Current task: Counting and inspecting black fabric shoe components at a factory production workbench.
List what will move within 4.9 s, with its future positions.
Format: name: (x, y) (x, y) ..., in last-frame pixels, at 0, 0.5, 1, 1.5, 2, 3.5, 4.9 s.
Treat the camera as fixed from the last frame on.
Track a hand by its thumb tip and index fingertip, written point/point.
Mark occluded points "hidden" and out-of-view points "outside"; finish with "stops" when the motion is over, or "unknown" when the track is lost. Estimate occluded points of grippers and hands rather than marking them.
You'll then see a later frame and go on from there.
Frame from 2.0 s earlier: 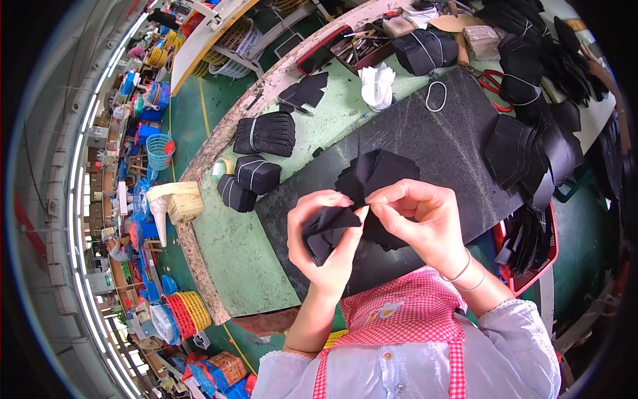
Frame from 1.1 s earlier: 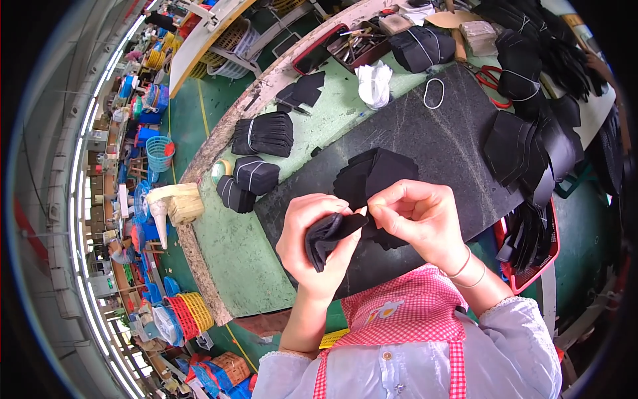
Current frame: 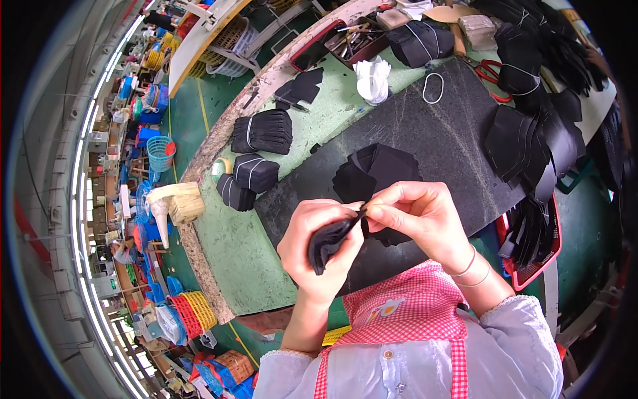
small stack of black fabric pieces: (329, 239) (331, 245) (340, 247) (360, 245) (307, 238) (335, 234) (315, 243)
black fabric piece: hidden hidden hidden (393, 172) (428, 120) hidden hidden
left hand: (359, 218)/(339, 209) (366, 224)/(348, 215) (365, 226)/(350, 216) (381, 229)/(371, 215) (290, 221)/(288, 205) (312, 216)/(332, 195) (280, 244)/(316, 210)
right hand: (375, 211)/(367, 208) (376, 218)/(377, 217) (374, 219)/(375, 216) (387, 200)/(395, 206) (456, 115)/(459, 105) outside (352, 274)/(342, 265)

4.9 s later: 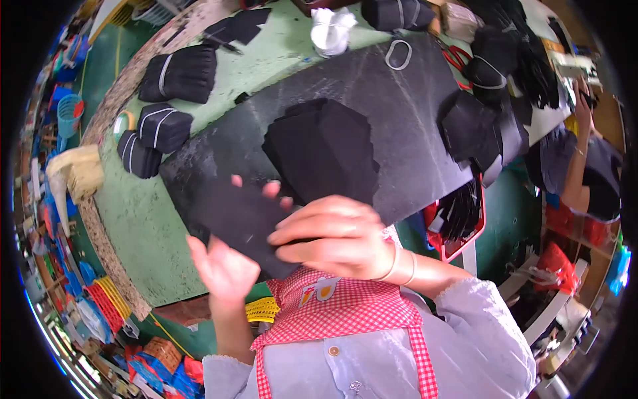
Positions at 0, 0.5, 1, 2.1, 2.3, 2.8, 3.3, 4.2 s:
small stack of black fabric pieces: (244, 224) (269, 209) (276, 184) (248, 173) (236, 183) (236, 198) (273, 182) (256, 194)
left hand: (197, 228)/(238, 178) (258, 203)/(261, 162) (265, 196)/(266, 146) (252, 180)/(256, 140) (241, 196)/(247, 145) (219, 190)/(229, 151) (279, 196)/(283, 148) (243, 206)/(258, 163)
right hand: (300, 264)/(287, 254) (340, 168)/(349, 136) (290, 226)/(296, 206) (268, 202)/(274, 200) (270, 202)/(266, 201) (321, 163)/(340, 149) (296, 204)/(288, 207) (285, 196)/(283, 197)

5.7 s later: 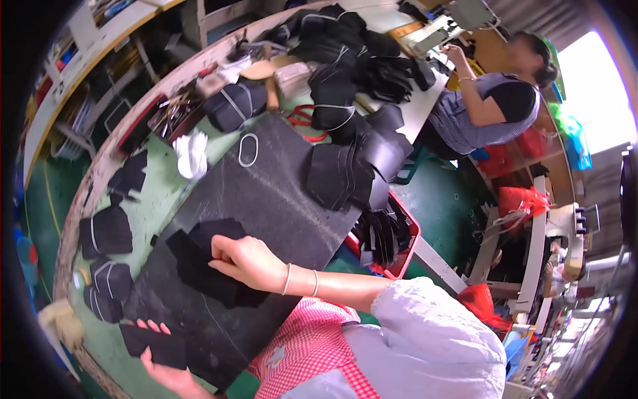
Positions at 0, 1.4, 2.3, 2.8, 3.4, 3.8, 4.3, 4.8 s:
small stack of black fabric pieces: (155, 346) (177, 312) (169, 336) (192, 306) (160, 329) (193, 309) (211, 321) (193, 324)
black fabric piece: hidden (189, 285) (267, 161) (257, 170) (203, 259) hidden hidden hidden
left hand: (148, 342)/(134, 311) (173, 323)/(166, 292) (158, 338)/(153, 309) (192, 306)/(197, 280) (137, 336)/(138, 301) (175, 332)/(186, 289) (219, 337)/(201, 298) (189, 337)/(189, 305)
right hand: (216, 264)/(224, 256) (213, 275)/(214, 277) (245, 230)/(244, 216) (271, 166)/(275, 168) (242, 273)/(227, 277) (219, 330)/(220, 320) (234, 334)/(227, 334) (226, 282)/(225, 282)

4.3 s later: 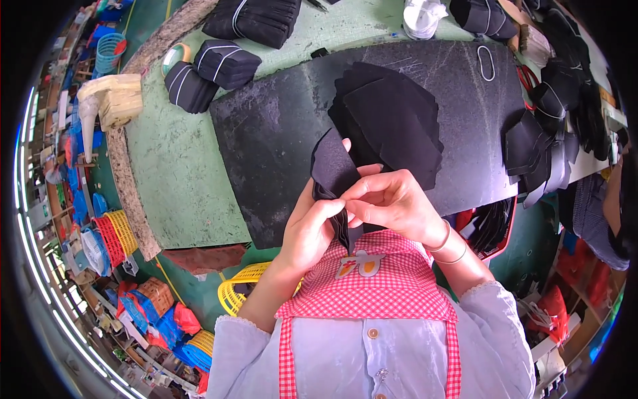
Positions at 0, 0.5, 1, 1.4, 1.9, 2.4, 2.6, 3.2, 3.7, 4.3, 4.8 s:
small stack of black fabric pieces: (336, 178) (306, 166) (290, 165) (328, 157) (262, 171) (241, 178) (321, 160) (250, 159) hidden hidden hidden
loose pile of black fabric pieces: (389, 122) (389, 122) (389, 122) (389, 122) (389, 122) (389, 122) (389, 122) (389, 122) (389, 122) (375, 128) (361, 105)
left hand: (335, 201)/(340, 145) (285, 178)/(314, 144) (276, 172)/(290, 117) (318, 173)/(335, 121) (248, 174)/(251, 120) (226, 178)/(227, 129) (313, 172)/(321, 121) (244, 163)/(245, 115) (368, 147)/(338, 113) (365, 163)/(327, 103) (437, 176)/(437, 169)
right hand: (351, 210)/(340, 204) (392, 149)/(388, 149) (403, 136)/(411, 121) (348, 194)/(344, 189) (399, 134)/(415, 124) (398, 133)/(415, 128) (336, 203)/(349, 188) (420, 124)/(425, 126) (412, 109)/(439, 84) (380, 140)/(372, 88) (377, 115)/(392, 77)

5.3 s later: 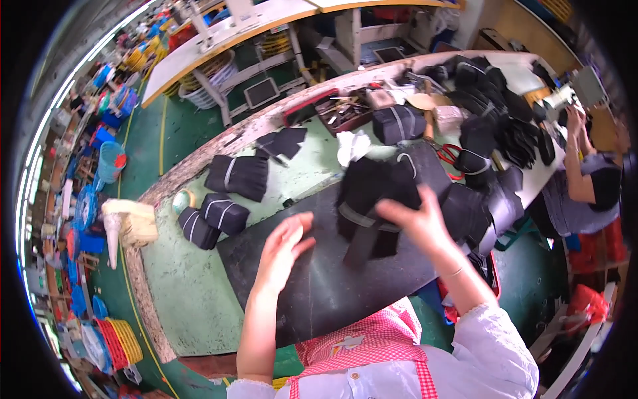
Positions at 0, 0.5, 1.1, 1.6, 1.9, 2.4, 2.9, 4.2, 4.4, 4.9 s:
thick bundle of long black fabric pieces: (237, 177) (251, 174) (310, 233) (294, 269) (282, 266) (252, 248) (268, 248) (281, 246) (282, 252) (297, 276)
white rubber band: (228, 174) (264, 202) (315, 238) (303, 276) (288, 280) (301, 292) (422, 162) stops
left hand: (295, 226)/(304, 219) (246, 191)/(254, 147) (314, 229)/(300, 213) (287, 260)/(289, 246) (269, 257)/(270, 236) (222, 244)/(236, 225) (245, 245)/(253, 225) (230, 259)/(213, 241) (244, 237)/(252, 240) (268, 232)/(289, 255)
right hand: (386, 201)/(392, 180) (443, 140)/(441, 124) (340, 226)/(332, 216) (326, 268)/(325, 265) (317, 280)/(321, 281) (323, 321)/(321, 318) (414, 188)/(420, 163) (299, 260)/(292, 233) (302, 256)/(296, 237) (302, 251)/(315, 262)

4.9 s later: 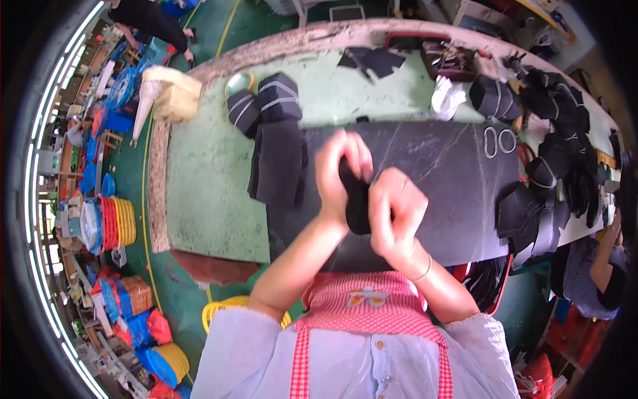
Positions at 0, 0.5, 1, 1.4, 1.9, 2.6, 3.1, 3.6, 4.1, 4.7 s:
thick bundle of long black fabric pieces: (356, 197) (365, 192) (361, 215) (355, 218) (308, 210) (338, 209) (355, 208) (324, 209) (343, 204) (315, 212)
black fabric piece: hidden hidden hidden (365, 206) (397, 173) stops
black fabric piece: hidden hidden hidden hidden hidden hidden hidden hidden (352, 192) (351, 214)
left hand: (339, 135)/(351, 170) (311, 146)/(330, 146) (362, 216)/(382, 206) (354, 232)/(374, 211) (300, 212)/(318, 176) (342, 207)/(351, 193) (359, 218)/(373, 198) (328, 217)/(343, 188) (343, 222)/(355, 187) (322, 224)/(327, 195)
right hand: (375, 169)/(382, 187) (381, 216)/(386, 192) (369, 233)/(367, 231) (364, 234)/(358, 235) (419, 197)/(427, 191) (367, 229)/(383, 219) (365, 233)/(360, 230) (379, 209)/(375, 212) (353, 232)/(351, 230) (372, 224)/(369, 224)

